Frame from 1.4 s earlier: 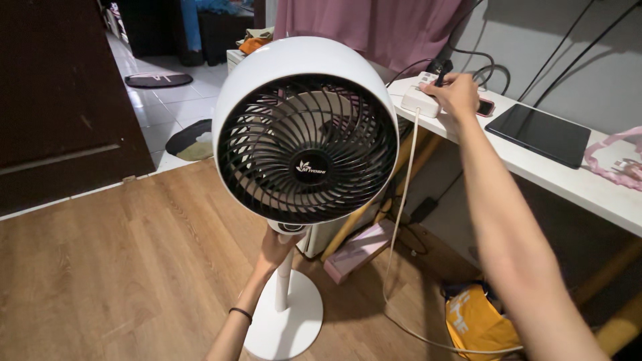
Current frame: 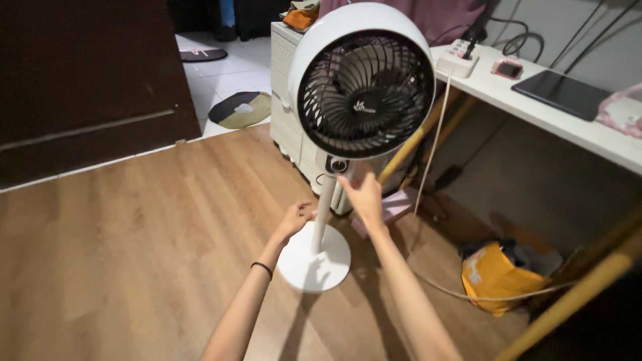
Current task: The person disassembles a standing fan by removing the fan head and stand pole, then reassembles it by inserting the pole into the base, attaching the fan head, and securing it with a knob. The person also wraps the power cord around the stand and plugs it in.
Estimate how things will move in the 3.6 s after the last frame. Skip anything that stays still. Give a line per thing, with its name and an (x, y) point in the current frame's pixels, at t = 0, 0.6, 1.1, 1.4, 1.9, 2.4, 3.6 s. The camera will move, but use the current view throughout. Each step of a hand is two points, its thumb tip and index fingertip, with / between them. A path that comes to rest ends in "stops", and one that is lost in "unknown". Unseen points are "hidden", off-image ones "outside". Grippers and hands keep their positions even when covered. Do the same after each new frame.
left hand: (317, 214)/(309, 203) (292, 220)/(291, 211) (291, 218)/(292, 210) (294, 216)/(294, 209) (305, 209)/(308, 203) (315, 209)/(308, 184) (322, 218)/(315, 184)
right hand: (343, 175)/(360, 174) (324, 165)/(334, 163) (331, 160)/(350, 157) (328, 162)/(347, 152) (328, 172)/(354, 159) (339, 197)/(351, 178) (347, 218)/(359, 180)

